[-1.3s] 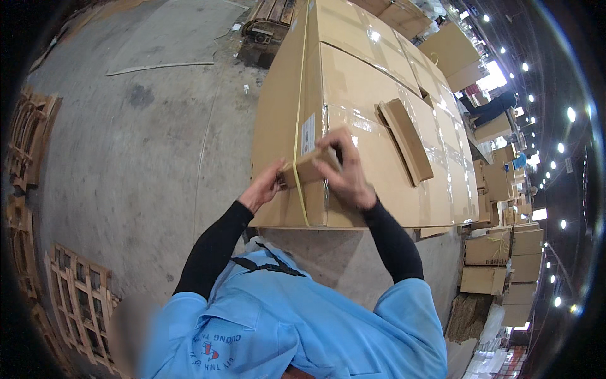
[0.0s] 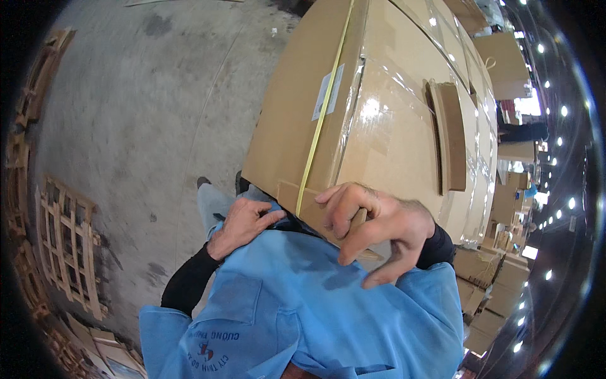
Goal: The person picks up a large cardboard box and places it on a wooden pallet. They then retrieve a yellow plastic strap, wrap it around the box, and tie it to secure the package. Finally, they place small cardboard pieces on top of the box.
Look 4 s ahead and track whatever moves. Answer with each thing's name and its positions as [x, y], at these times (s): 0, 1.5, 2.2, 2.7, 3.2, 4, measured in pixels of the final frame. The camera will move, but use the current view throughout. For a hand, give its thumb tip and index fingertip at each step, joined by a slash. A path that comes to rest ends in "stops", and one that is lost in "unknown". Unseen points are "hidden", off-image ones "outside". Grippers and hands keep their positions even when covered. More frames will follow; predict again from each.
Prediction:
brown cardboard corner protector: [327, 218] [422, 67] stops
brown cardboard corner protector: [452, 135] [443, 56] outside outside outside outside
yellow plastic strap: [320, 123] [320, 123] [320, 123] [320, 123] [320, 123] [402, 23]
left hand: [278, 212]/[266, 216] [231, 18]/[223, 23] outside outside outside [404, 3]/[405, 9]
right hand: [368, 287]/[345, 263] [445, 55]/[454, 62] outside outside outside outside

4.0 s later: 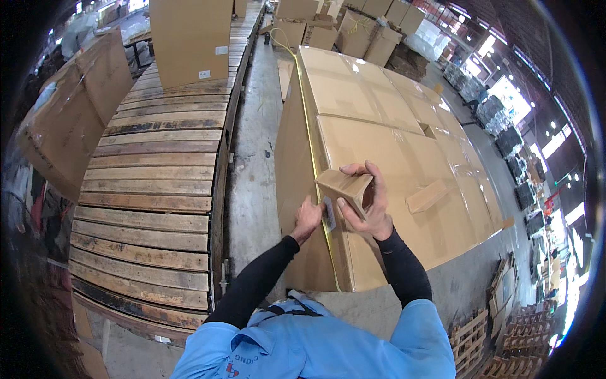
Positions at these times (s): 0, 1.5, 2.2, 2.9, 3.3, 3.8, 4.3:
brown cardboard corner protector: [344, 188] [337, 259] [346, 258] [328, 254] [328, 254] [328, 254] hidden
brown cardboard corner protector: [426, 197] [426, 197] [426, 197] [426, 197] [426, 197] [423, 185] [365, 109]
yellow plastic strap: [317, 194] [308, 221] [322, 210] stops
left hand: [321, 205]/[311, 198] [305, 234]/[309, 236] [320, 270]/[321, 279] [261, 272]/[256, 278] [244, 254]/[239, 250] [234, 250]/[227, 252] [235, 161]/[229, 165]
right hand: [342, 199]/[366, 160] [352, 286]/[363, 279] [367, 269]/[357, 254] [356, 228]/[375, 174] [319, 227]/[337, 191] [421, 171]/[435, 172] [369, 106]/[369, 102]

